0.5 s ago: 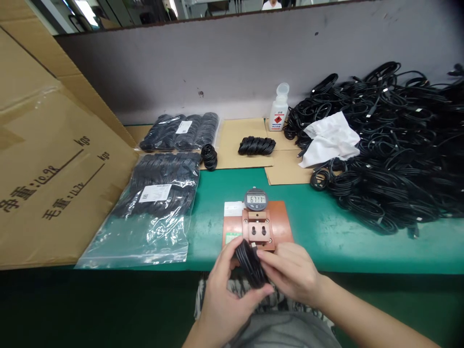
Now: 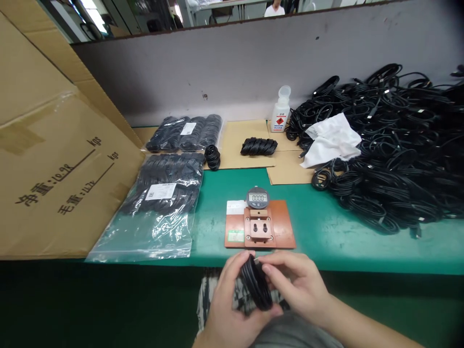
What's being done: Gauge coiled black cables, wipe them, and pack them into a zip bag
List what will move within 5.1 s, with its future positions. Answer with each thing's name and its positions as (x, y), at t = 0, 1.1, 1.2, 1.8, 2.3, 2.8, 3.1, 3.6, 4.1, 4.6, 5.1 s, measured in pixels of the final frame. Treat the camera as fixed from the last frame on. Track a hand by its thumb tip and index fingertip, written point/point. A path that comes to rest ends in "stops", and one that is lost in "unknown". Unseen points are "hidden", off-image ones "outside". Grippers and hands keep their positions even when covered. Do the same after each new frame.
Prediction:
coiled black cable: (256, 282) (211, 149) stops
coiled black cable: (246, 147) (246, 147) (246, 147) (241, 143) (242, 210) (257, 274) (259, 274) (254, 279) (251, 280) (257, 294) (262, 306)
left hand: (269, 305)/(244, 253) (218, 155)/(214, 138) (223, 151)/(219, 130) (245, 147)/(241, 144) (241, 221)/(242, 218) (260, 295)/(255, 274) (255, 275)/(252, 265) (265, 275)/(267, 274) (266, 273)/(263, 276) (270, 293)/(260, 296) (260, 304)/(267, 303)
right hand: (264, 265)/(255, 264) (296, 222)/(291, 234) (296, 221)/(291, 234) (299, 219)/(294, 232) (298, 226)/(293, 236) (264, 269)/(261, 267) (264, 270)/(264, 268) (261, 280)/(257, 276) (263, 284)/(255, 276) (268, 286)/(261, 286) (277, 312)/(274, 308)

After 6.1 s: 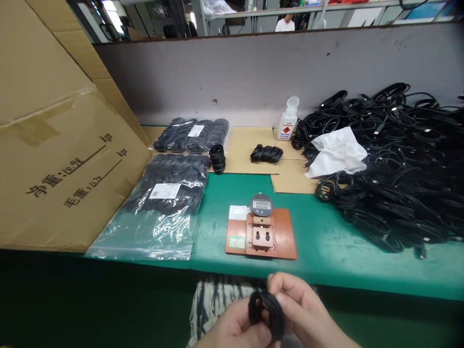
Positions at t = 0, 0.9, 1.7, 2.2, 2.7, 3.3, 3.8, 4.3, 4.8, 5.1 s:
coiled black cable: (266, 315) (269, 297) (271, 273) (271, 274) (270, 267) stops
left hand: (273, 324)/(285, 336) (259, 289)/(258, 311) (260, 266)/(253, 289) (261, 264)/(254, 287) (259, 265)/(254, 283) (259, 265)/(253, 281) (259, 265)/(254, 281) (257, 265)/(254, 280) (258, 265)/(254, 281) (256, 270)/(254, 287)
right hand: (275, 294)/(274, 303) (266, 270)/(271, 290) (289, 290)/(265, 257) (279, 283)/(265, 257) (276, 280)/(263, 255) (276, 277)/(263, 256) (276, 276)/(261, 255) (275, 276)/(262, 256) (275, 276)/(263, 258) (275, 277)/(266, 264)

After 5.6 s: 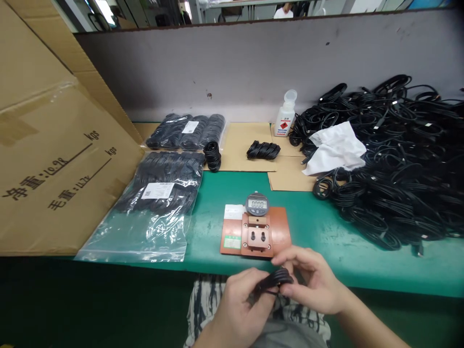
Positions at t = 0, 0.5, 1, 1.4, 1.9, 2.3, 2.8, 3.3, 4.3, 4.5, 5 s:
coiled black cable: (274, 281) (277, 278) (282, 280) (277, 282) (278, 291) (283, 297) (288, 302) (262, 282) (256, 274) stops
left hand: (272, 287)/(278, 292) (280, 290)/(288, 276) (272, 290)/(275, 274) (264, 282)/(278, 270) (264, 284)/(274, 281) (278, 306)/(278, 281) (275, 291)/(278, 306) (259, 274)/(262, 296) (256, 265)/(259, 290) (256, 265)/(261, 289) (257, 265)/(257, 288)
right hand: (278, 289)/(273, 267) (280, 283)/(277, 272) (285, 291)/(296, 290) (280, 299)/(293, 296) (281, 279)/(271, 276) (282, 280)/(280, 286) (283, 277)/(284, 282) (270, 275)/(264, 274) (264, 266)/(255, 266) stops

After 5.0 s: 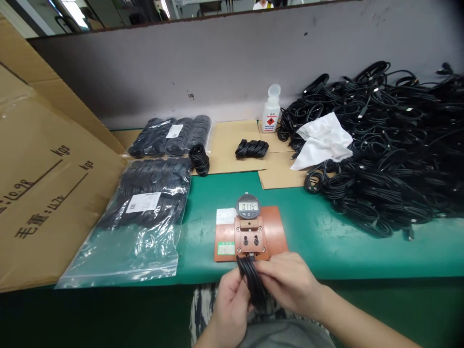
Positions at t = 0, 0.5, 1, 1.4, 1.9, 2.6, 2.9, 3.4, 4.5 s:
coiled black cable: (252, 280) (251, 277) (251, 277) (251, 277) (251, 276) (252, 277) (251, 277) (253, 278) (259, 288)
left hand: (252, 273)/(254, 295) (251, 268)/(255, 288) (252, 268)/(257, 286) (253, 268)/(257, 286) (252, 266)/(258, 285) (252, 267)/(259, 285) (252, 268)/(259, 287) (254, 269)/(260, 290) (249, 279)/(253, 277)
right hand: (262, 271)/(251, 271) (262, 267)/(251, 268) (262, 266)/(251, 267) (262, 266)/(251, 267) (262, 265)/(250, 267) (262, 266)/(252, 267) (262, 266)/(252, 267) (264, 270)/(252, 273) (271, 306)/(278, 308)

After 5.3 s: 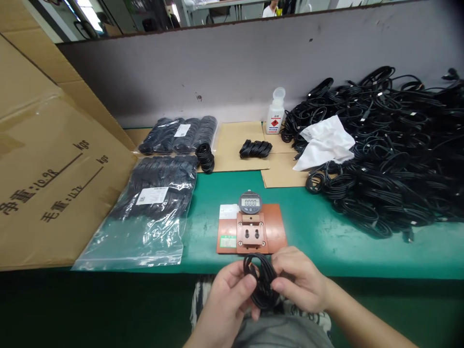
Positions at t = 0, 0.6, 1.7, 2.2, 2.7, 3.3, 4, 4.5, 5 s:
coiled black cable: (261, 282) (262, 281) (263, 290) (221, 291) (232, 314) (241, 314) (247, 305) (251, 317) (245, 311)
left hand: (256, 274)/(261, 271) (272, 284)/(259, 287) (257, 296)/(259, 274) (200, 267)/(226, 252) (213, 268)/(242, 281) (226, 287)/(255, 303) (241, 308)/(256, 279) (238, 308)/(260, 287) (223, 329)/(248, 290)
right hand: (276, 285)/(285, 292) (275, 283)/(283, 296) (274, 310)/(264, 282) (251, 328)/(244, 313) outside/(242, 279) (236, 317)/(230, 285) (271, 305)/(256, 269) (275, 331)/(254, 294) (260, 336)/(254, 284)

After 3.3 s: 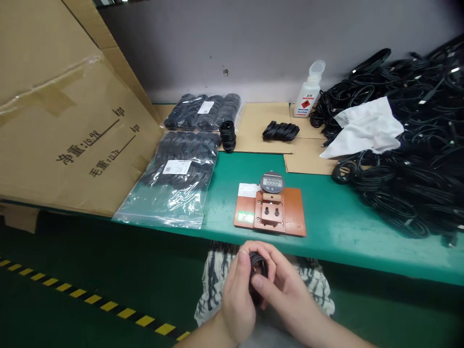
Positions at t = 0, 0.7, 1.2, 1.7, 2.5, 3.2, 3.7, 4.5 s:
coiled black cable: (257, 274) (263, 267) (268, 276) (262, 271) (290, 226) (241, 135) hidden hidden
coiled black cable: (269, 130) (269, 130) (269, 130) (269, 130) (269, 130) (269, 130) (269, 124) (270, 107)
left hand: (245, 249)/(270, 268) (259, 268)/(272, 248) (256, 267)/(277, 255) (245, 279)/(265, 255) unknown
right hand: (253, 275)/(247, 249) (286, 272)/(274, 240) (289, 292)/(272, 259) (273, 294)/(271, 252) (296, 229)/(280, 205) (293, 159)/(287, 166) (291, 159)/(286, 167) (296, 155)/(289, 164)

